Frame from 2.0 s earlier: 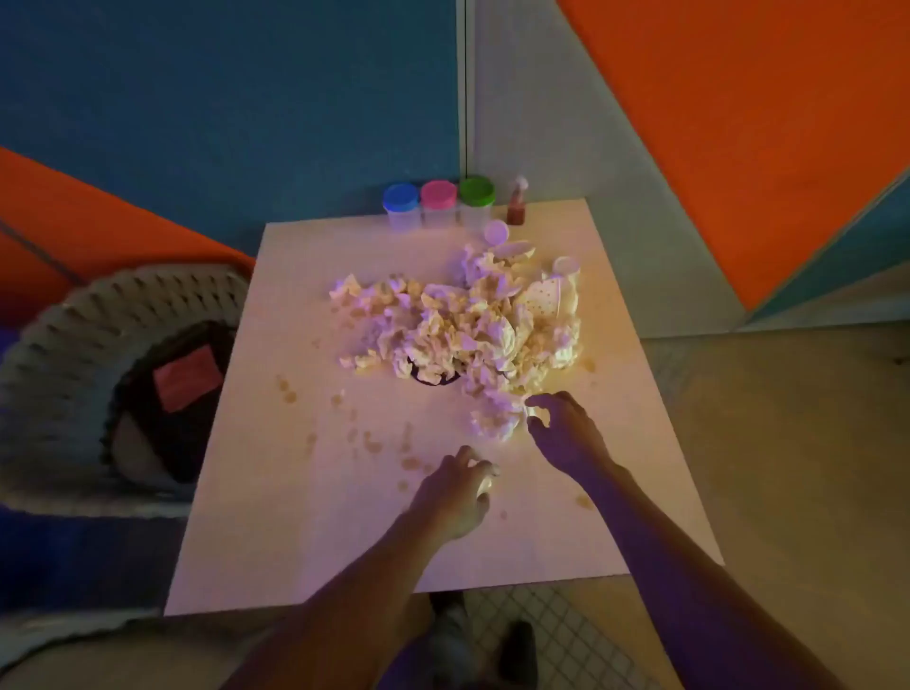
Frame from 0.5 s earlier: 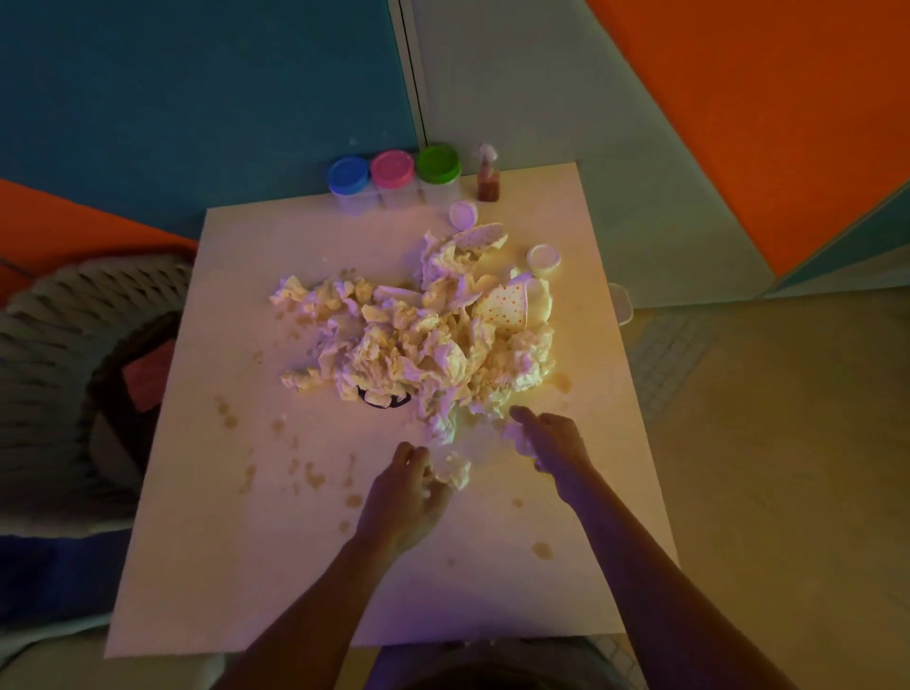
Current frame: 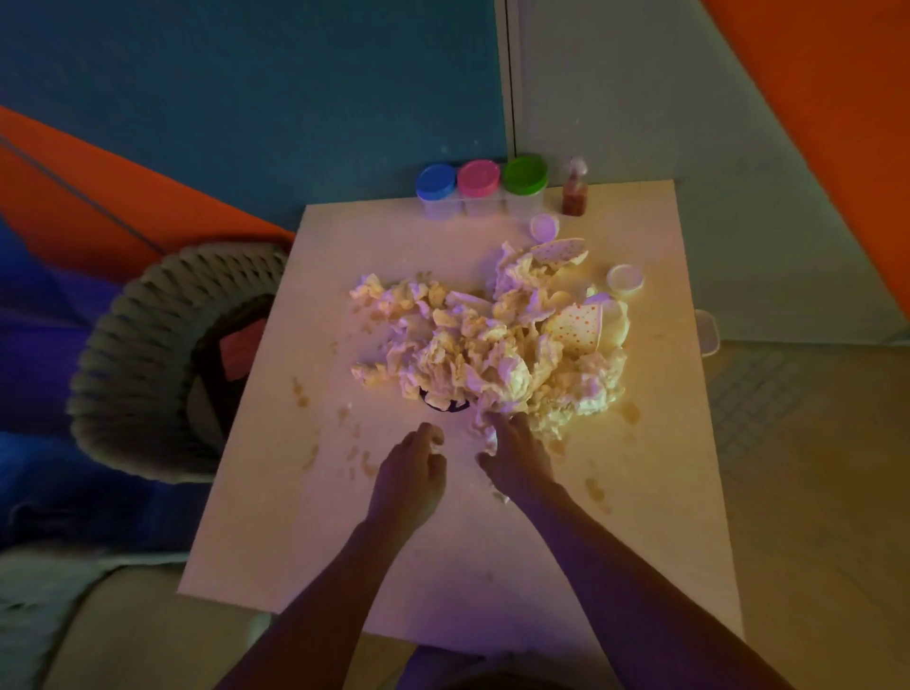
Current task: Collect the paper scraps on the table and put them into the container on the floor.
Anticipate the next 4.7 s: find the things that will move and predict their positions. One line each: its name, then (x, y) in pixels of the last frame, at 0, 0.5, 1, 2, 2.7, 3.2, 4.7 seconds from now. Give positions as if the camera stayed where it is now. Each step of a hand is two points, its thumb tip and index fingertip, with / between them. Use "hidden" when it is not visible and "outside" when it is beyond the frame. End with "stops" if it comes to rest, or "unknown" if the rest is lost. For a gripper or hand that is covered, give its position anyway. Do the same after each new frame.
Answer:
wad of crumpled paper scraps: (431, 448) (469, 427) (486, 467) (422, 454) (494, 475) (481, 464) (408, 420)
bunch of crumpled white paper scraps: (498, 462) (507, 479) (519, 488) (488, 468) (554, 486) (586, 501) (511, 450)
left hand: (434, 455)/(437, 445) (482, 434)/(470, 419) (497, 459)/(470, 421) (420, 438)/(406, 450) (502, 501)/(495, 448) (483, 481)/(485, 471) (415, 436)/(406, 420)
right hand: (480, 457)/(485, 418) (507, 470)/(508, 465) (524, 448)/(525, 481) (487, 436)/(501, 412) (567, 468)/(552, 462) (582, 463)/(582, 475) (497, 429)/(501, 423)

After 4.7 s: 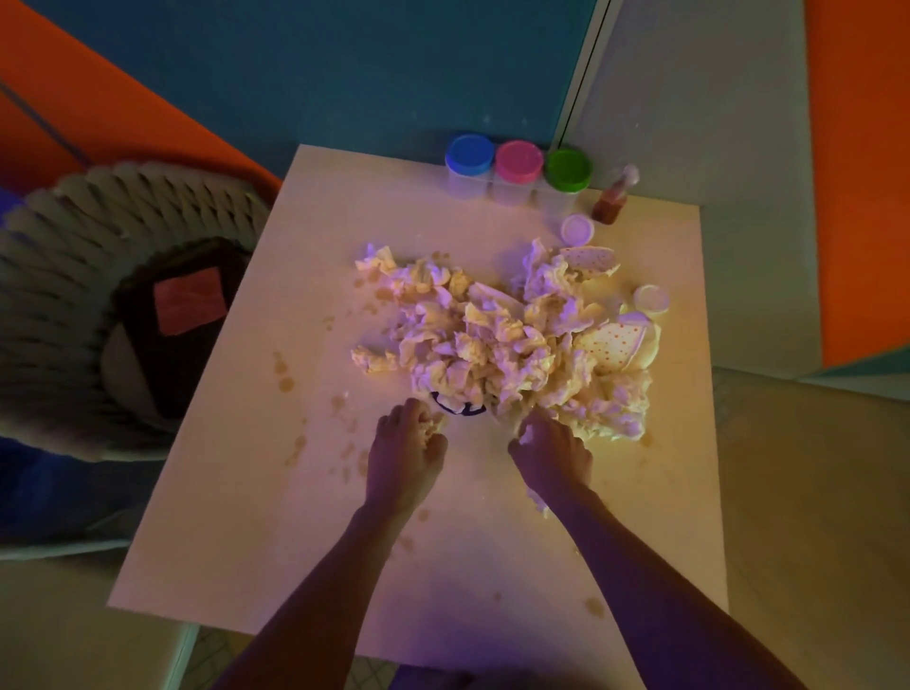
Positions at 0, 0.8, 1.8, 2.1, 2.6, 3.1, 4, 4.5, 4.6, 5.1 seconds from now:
wad of crumpled paper scraps: (427, 424) (461, 367) (477, 357) (471, 362) (627, 513) (812, 593) (899, 495) outside outside (861, 367)
bunch of crumpled white paper scraps: (535, 467) (631, 503) (685, 514) (683, 523) (836, 609) outside outside outside outside outside
left hand: (433, 443)/(425, 424) (467, 362)/(456, 349) (489, 362)/(460, 345) (484, 363)/(463, 356) (615, 508)/(613, 491) (774, 573)/(777, 555) (865, 489)/(853, 472) outside/(902, 468) outside/(904, 462) (844, 379)/(831, 370)
right hand: (520, 442)/(524, 436) (600, 472)/(618, 425) (652, 458)/(639, 471) (655, 469)/(648, 474) (733, 490)/(747, 530) (857, 557)/(869, 580) outside/(904, 471) outside outside (861, 355)/(848, 375)

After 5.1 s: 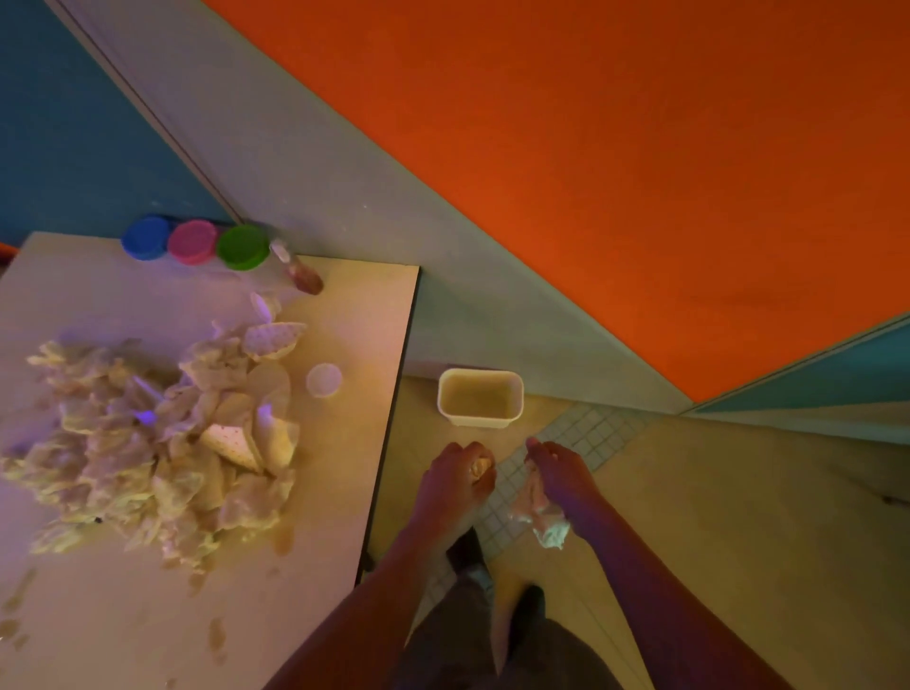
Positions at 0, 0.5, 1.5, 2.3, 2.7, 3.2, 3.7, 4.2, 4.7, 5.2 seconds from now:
wad of crumpled paper scraps: (479, 467) (475, 386) (469, 391) (470, 401) stops
bunch of crumpled white paper scraps: (542, 509) (513, 410) (485, 392) (487, 402) stops
wad of crumpled paper scraps: hidden hidden hidden hidden hidden (192, 545) (192, 545) (192, 545) (171, 532) (180, 554)
bunch of crumpled white paper scraps: (256, 501) (256, 501) (256, 501) (256, 501) (256, 501) (256, 501) (256, 501) (256, 501) (247, 518) (256, 511)
left hand: (496, 472)/(490, 460) (484, 386)/(476, 379) (474, 393)/(470, 390) unknown
right hand: (531, 439)/(523, 462) (502, 359)/(505, 370) (477, 392)/(478, 386) unknown

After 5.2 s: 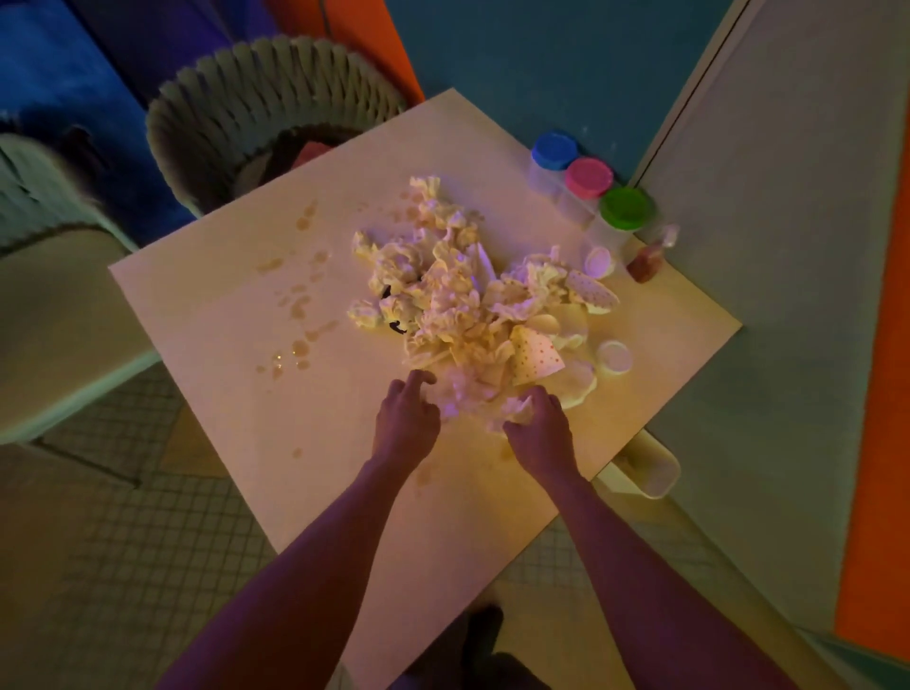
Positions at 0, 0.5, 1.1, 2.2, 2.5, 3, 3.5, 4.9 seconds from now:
wad of crumpled paper scraps: (438, 394) (415, 460) (442, 428) (383, 388) (334, 386) (356, 310) (370, 320) (326, 261)
bunch of crumpled white paper scraps: (515, 411) (517, 494) (482, 484) (446, 449) (442, 447) (444, 442) (365, 443) (336, 333)
left hand: (426, 409)/(433, 384) (416, 455)/(414, 457) (423, 435)/(449, 425) (376, 387)/(397, 375) (324, 359)/(333, 388) (341, 313)/(354, 299) (359, 323)/(364, 312) (311, 255)/(332, 249)
right hand: (507, 427)/(516, 405) (501, 472)/(516, 473) (486, 496)/(494, 472) (452, 436)/(460, 439) (424, 434)/(456, 435) (443, 419)/(452, 423) (362, 423)/(368, 412) (332, 310)/(332, 311)

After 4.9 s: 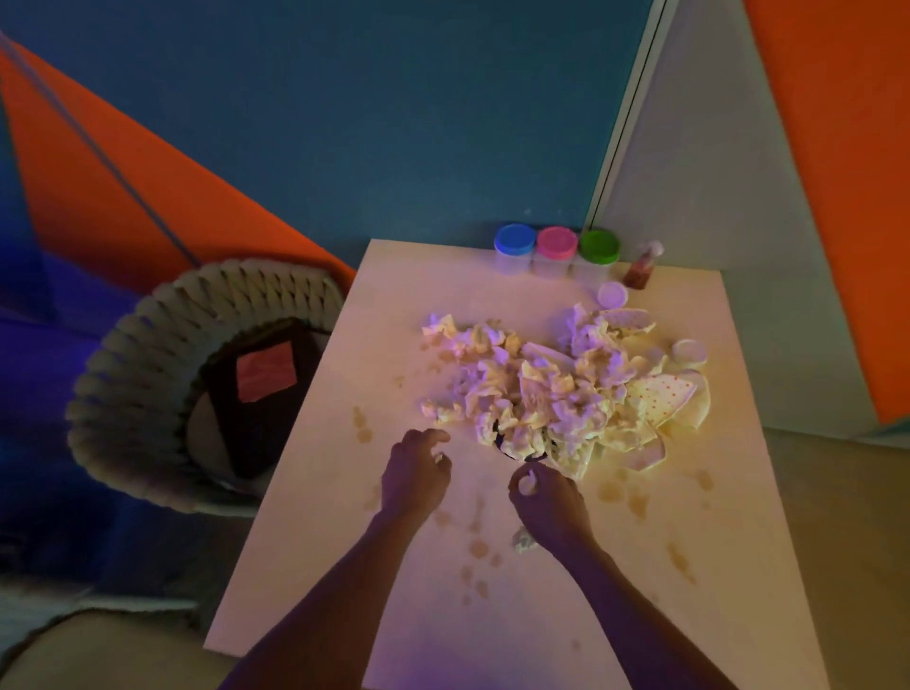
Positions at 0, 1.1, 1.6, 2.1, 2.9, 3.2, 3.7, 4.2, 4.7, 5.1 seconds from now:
wad of crumpled paper scraps: (438, 451) (437, 324) (445, 333) (425, 358) (451, 365) (456, 379) (424, 387) (454, 374) (492, 413) (551, 495)
bunch of crumpled white paper scraps: (526, 505) (479, 440) (489, 423) (473, 417) (452, 454) (479, 447) (474, 431) (496, 437) (555, 483) (633, 547)
left hand: (440, 457)/(448, 437) (433, 334)/(445, 316) (442, 337)/(430, 335) (415, 355)/(429, 357) (468, 368)/(460, 352) (457, 375)/(453, 373) (422, 397)/(431, 381) (453, 375)/(452, 374) (500, 417)/(493, 415) (562, 507)/(555, 500)
right hand: (517, 489)/(513, 489) (471, 420)/(484, 421) (480, 406)/(490, 410) (466, 399)/(466, 396) (446, 446)/(448, 429) (475, 433)/(476, 421) (474, 418)/(483, 400) (481, 424)/(496, 415) (544, 468)/(543, 462) (633, 507)/(620, 522)

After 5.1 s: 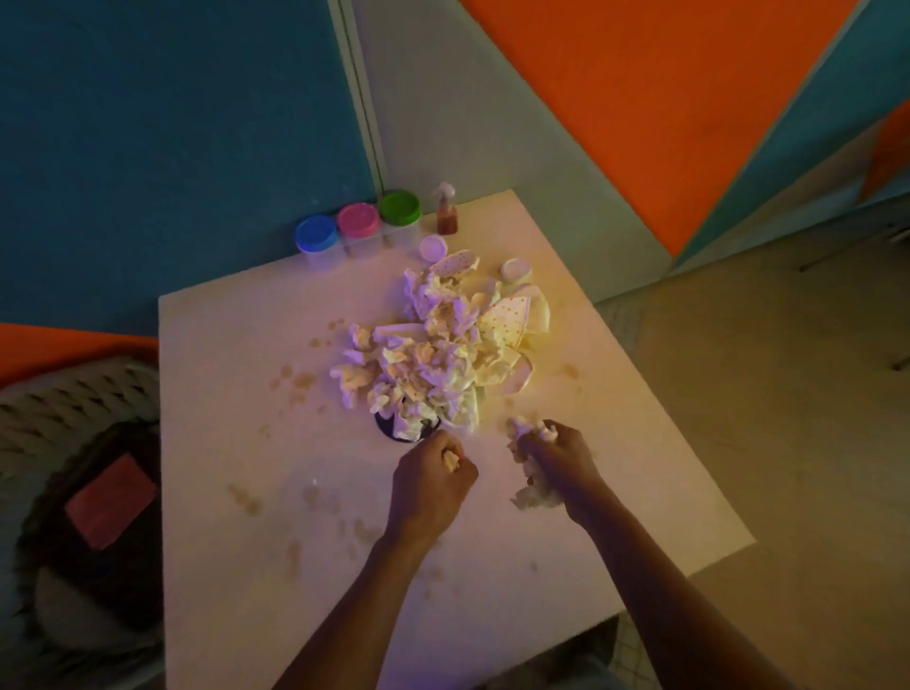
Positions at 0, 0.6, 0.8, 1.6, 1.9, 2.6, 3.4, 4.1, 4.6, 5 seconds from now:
wad of crumpled paper scraps: (451, 460) (709, 474) (745, 438) (717, 307) (715, 290) (737, 248) (614, 227) (549, 291) (530, 325) (537, 315)
bunch of crumpled white paper scraps: (532, 464) (731, 473) (761, 450) (737, 336) (742, 308) (750, 262) (641, 256) (562, 307) (554, 312) (547, 315)
left hand: (465, 464)/(456, 462) (676, 469)/(667, 467) (711, 436)/(701, 432) (686, 322)/(678, 323) (682, 310)/(674, 309) (705, 273)/(696, 274) (610, 252)/(603, 253) (539, 300)/(532, 305) (523, 323)/(511, 334) unknown
right hand: (517, 431)/(515, 448) (711, 446)/(713, 458) (736, 408)/(737, 425) (714, 311)/(707, 315) (715, 289)/(716, 292) (727, 250)/(729, 252) (613, 237)/(622, 248) (553, 297)/(552, 301) unknown

